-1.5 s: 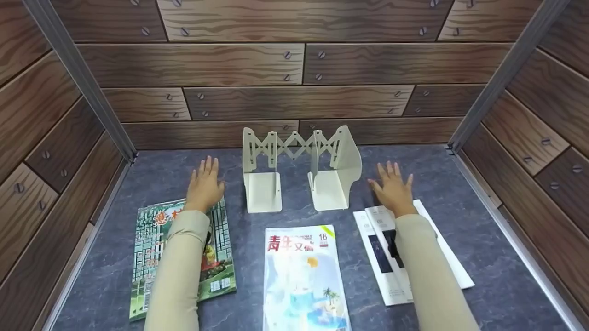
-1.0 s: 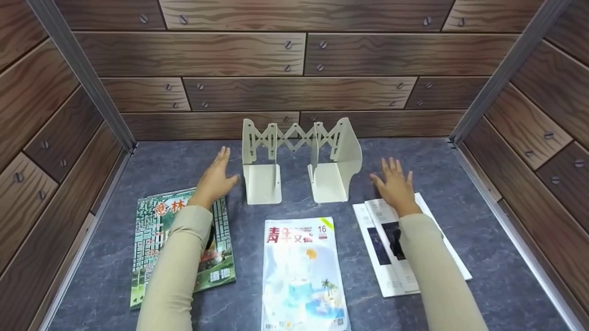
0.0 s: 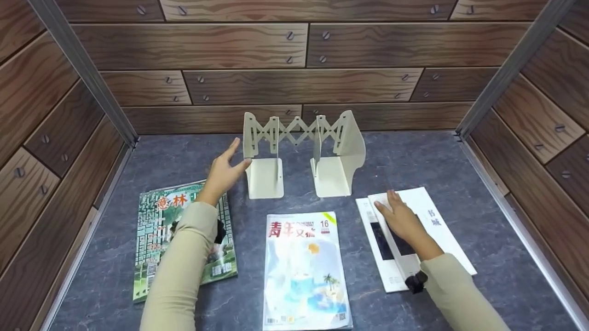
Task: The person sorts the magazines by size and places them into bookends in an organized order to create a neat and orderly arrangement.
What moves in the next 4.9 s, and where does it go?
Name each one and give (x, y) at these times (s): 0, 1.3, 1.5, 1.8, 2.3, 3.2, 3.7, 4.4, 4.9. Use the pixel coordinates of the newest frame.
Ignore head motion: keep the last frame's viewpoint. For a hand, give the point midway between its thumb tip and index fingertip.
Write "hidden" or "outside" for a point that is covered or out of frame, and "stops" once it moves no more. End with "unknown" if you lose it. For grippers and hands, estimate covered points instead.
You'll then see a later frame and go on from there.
white magazine with dark square picture: (420, 233) (420, 233) (420, 233) (420, 233) (427, 235) (436, 236) (412, 221) (386, 201) (361, 170)
right hand: (389, 199) (400, 243) (401, 243) (402, 242) (416, 259) (434, 251) (430, 248) (411, 231) (380, 199)

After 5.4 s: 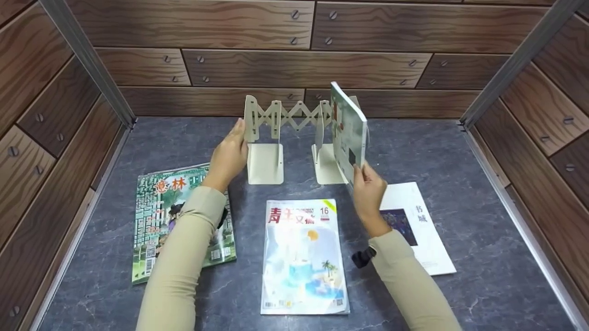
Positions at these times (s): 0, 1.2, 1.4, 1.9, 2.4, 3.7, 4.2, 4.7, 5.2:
white magazine with dark square picture: (349, 135) (325, 133) stops
white magazine with dark square picture: (404, 227) (404, 227) (404, 227) (404, 227) (404, 227) (404, 227) (401, 230) (407, 234) (421, 236)
right hand: (363, 166) (334, 166) (333, 164) (332, 166) (353, 186) (392, 237) (389, 240) (400, 251) (421, 257)

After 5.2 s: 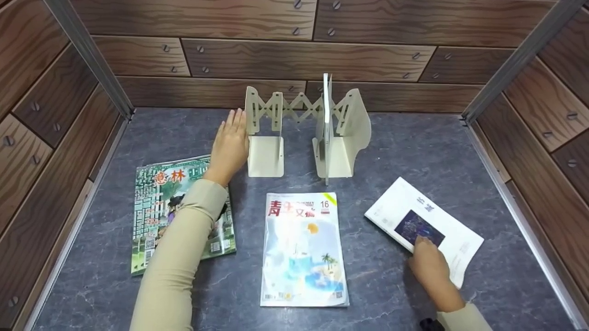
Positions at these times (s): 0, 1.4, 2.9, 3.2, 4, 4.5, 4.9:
white magazine with dark square picture: (425, 228) (412, 216) (374, 138) (365, 130) (359, 127) (353, 123) (341, 125)
right hand: (421, 251) (423, 243) (385, 176) (373, 169) (363, 161) (357, 160) (352, 162)

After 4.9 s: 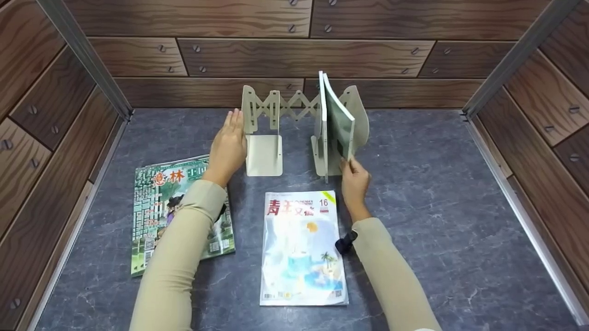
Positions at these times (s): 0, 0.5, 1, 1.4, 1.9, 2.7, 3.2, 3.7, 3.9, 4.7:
left hand: (253, 128) (252, 128) (253, 127) (253, 128) (253, 128) (252, 128) (253, 127) (256, 160) (260, 180) (266, 210)
right hand: (351, 160) (348, 163) (367, 174) (379, 166) (385, 146) (369, 113) (370, 118) stops

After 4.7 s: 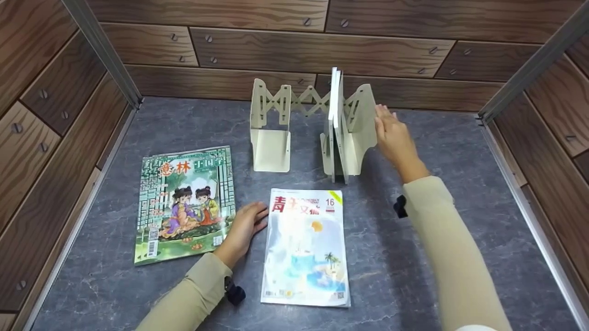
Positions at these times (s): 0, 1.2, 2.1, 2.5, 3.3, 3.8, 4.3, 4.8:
light blue magazines with red title: (306, 246) (309, 247) (303, 250) (288, 227) (284, 154) (292, 126) (301, 122) (306, 120)
left hand: (271, 207) (285, 210) (280, 225) (266, 207) (270, 158) (286, 145) (297, 135) (307, 138)

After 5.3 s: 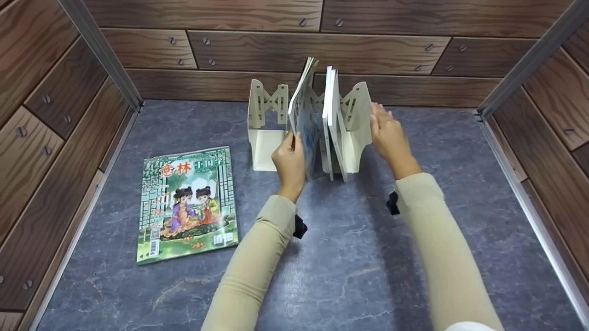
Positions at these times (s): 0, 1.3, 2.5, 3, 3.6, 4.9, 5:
left hand: (306, 137) (295, 138) (234, 165) (184, 181) (167, 203) (157, 204) (157, 205)

